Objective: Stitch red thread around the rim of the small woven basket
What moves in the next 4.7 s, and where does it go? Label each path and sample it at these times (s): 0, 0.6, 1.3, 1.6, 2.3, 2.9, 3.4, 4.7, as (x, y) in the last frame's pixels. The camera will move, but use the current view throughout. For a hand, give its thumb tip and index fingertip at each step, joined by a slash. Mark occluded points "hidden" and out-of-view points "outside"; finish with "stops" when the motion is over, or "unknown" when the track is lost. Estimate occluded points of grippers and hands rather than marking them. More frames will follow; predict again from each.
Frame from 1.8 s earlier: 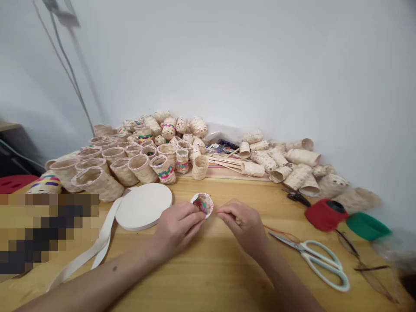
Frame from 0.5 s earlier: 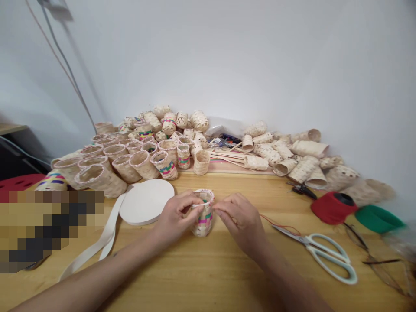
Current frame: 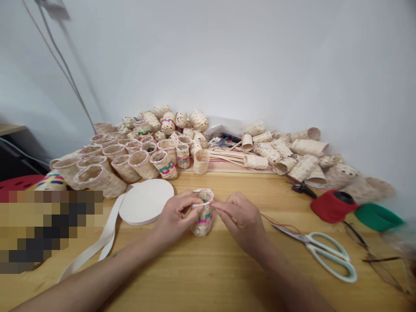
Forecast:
small woven basket with green and pink bands: (202, 214) (202, 214) (204, 224) (204, 224) (204, 218) (200, 200) (201, 198) (202, 202)
red thread with needle: (216, 207) (217, 205) (216, 206) (216, 206) (215, 207) (213, 211) (216, 206) (244, 221)
left hand: (203, 206)/(206, 212) (200, 201)/(202, 207) (205, 204)/(205, 212) (204, 205)/(204, 214) (202, 208)/(206, 214) (202, 212)/(206, 213) (202, 210)/(205, 210) (203, 217)/(207, 215)
right hand: (219, 209)/(211, 206) (223, 206)/(215, 206) (220, 209)/(212, 206) (221, 209)/(212, 208) (223, 210)/(213, 209) (214, 211)/(211, 216) (216, 211)/(212, 208) (344, 263)/(328, 251)

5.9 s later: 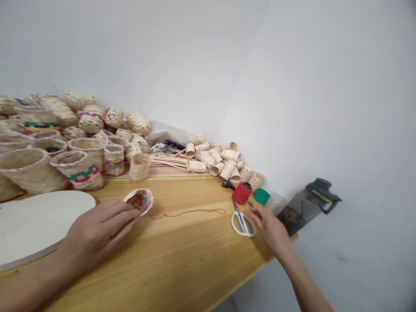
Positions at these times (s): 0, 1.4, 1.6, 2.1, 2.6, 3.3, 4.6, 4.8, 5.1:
small woven basket with green and pink bands: (139, 204) (155, 228) (134, 244) (132, 251) (128, 254) (129, 261) (125, 271) (125, 273) (125, 277)
red thread with needle: (185, 212) (166, 207) (164, 221) (182, 206) (152, 227) (173, 207) (164, 208) stops
left hand: (137, 220)/(145, 216) (151, 245)/(154, 246) (141, 232)/(145, 236) (137, 228)/(141, 233) (138, 228)/(142, 232) (135, 232)/(139, 237) (139, 238)/(145, 244) (140, 242)/(147, 246) (141, 248)/(147, 252)
right hand: (253, 216)/(252, 215) (164, 179)/(168, 187) (159, 178)/(164, 184) (189, 173)/(190, 174) (147, 225)/(153, 227) (172, 190)/(168, 190) (164, 192)/(169, 200) (166, 192)/(170, 199) (163, 195)/(168, 203)

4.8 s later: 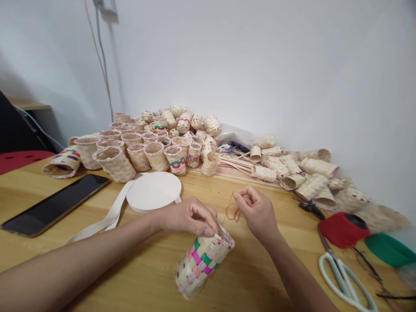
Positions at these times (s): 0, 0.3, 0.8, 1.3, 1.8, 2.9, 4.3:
small woven basket with green and pink bands: (203, 262) (205, 266) (208, 273) (209, 202) (201, 202) (201, 205) (202, 200)
red thread with needle: (232, 210) (231, 210) (235, 210) (249, 219) (267, 246) (265, 234) (262, 230)
left hand: (217, 238)/(220, 245) (219, 245)/(221, 251) (222, 246)/(224, 254) (214, 201)/(220, 202) (205, 190)/(213, 188) (202, 203)/(205, 206) (205, 211)/(208, 214)
right hand: (236, 194)/(239, 204) (233, 196)/(237, 206) (238, 192)/(241, 200) (252, 215)/(251, 224) (226, 244)/(218, 218) (215, 211)/(206, 207) (213, 213)/(207, 216)

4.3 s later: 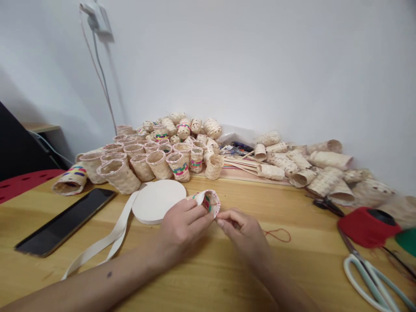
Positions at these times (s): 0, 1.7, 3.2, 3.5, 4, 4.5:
small woven basket with green and pink bands: (207, 207) (203, 261) (205, 266) (207, 239) (208, 240) (208, 244)
red thread with needle: (274, 235) (243, 231) (238, 224) (239, 224) (243, 202) (242, 201)
left hand: (211, 219)/(215, 221) (208, 242)/(209, 247) (208, 240)/(212, 245) (210, 222)/(214, 228) (207, 218)/(210, 210) (209, 227)/(210, 234)
right hand: (220, 220)/(214, 223) (250, 189)/(247, 192) (231, 199)/(239, 210) (237, 197)/(232, 189) (220, 224)/(219, 229) (222, 228)/(223, 235)

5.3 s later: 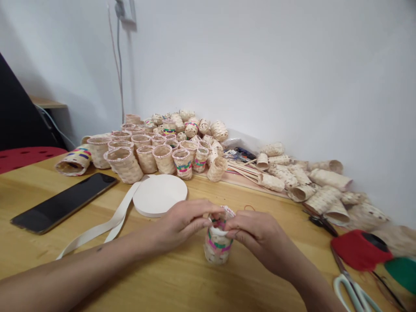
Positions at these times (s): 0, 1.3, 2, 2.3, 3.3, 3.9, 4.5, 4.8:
small woven basket with green and pink bands: (218, 238) (217, 237) (211, 241) (209, 241) (205, 235) (205, 229) (206, 229) (206, 225)
red thread with needle: (248, 209) (251, 209) (253, 209) (252, 209) (238, 230) (236, 232) (237, 235) (237, 236)
left hand: (213, 223)/(226, 221) (215, 224)/(225, 223) (219, 230)/(224, 233) (217, 226)/(221, 232) (213, 213)/(205, 217) (210, 209)/(212, 217) stops
right hand: (227, 230)/(223, 237) (228, 227)/(224, 234) (227, 231)/(223, 236) (226, 227)/(221, 234) (237, 209)/(225, 201) (227, 214)/(222, 218) stops

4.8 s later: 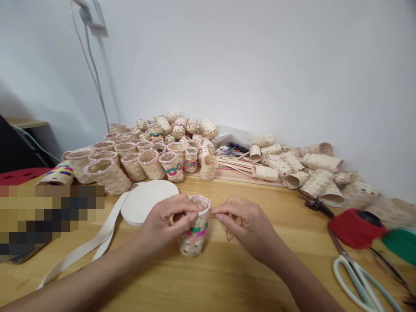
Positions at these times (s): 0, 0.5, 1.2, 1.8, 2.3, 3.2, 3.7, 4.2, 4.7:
small woven basket with green and pink bands: (194, 228) (192, 206) (195, 204) (202, 213) (197, 206) (203, 216) (213, 244) (185, 262) (183, 263)
red thread with needle: (228, 234) (229, 225) (223, 229) (225, 229) (237, 219) (223, 224) (232, 221) (241, 225) (214, 254)
left hand: (196, 214)/(201, 220) (194, 217)/(205, 216) (197, 217)/(205, 218) (201, 227)/(209, 229) (195, 219)/(202, 224) (203, 232)/(209, 233) (209, 255)/(214, 263) (194, 248)/(197, 251) (192, 244)/(196, 248)
right hand: (218, 215)/(210, 216) (215, 216)/(208, 221) (213, 217)/(210, 211) (227, 204)/(217, 193) (236, 198)/(236, 205) (212, 220)/(209, 225) (236, 194)/(234, 201) (276, 173)/(274, 180) (212, 235)/(208, 243)

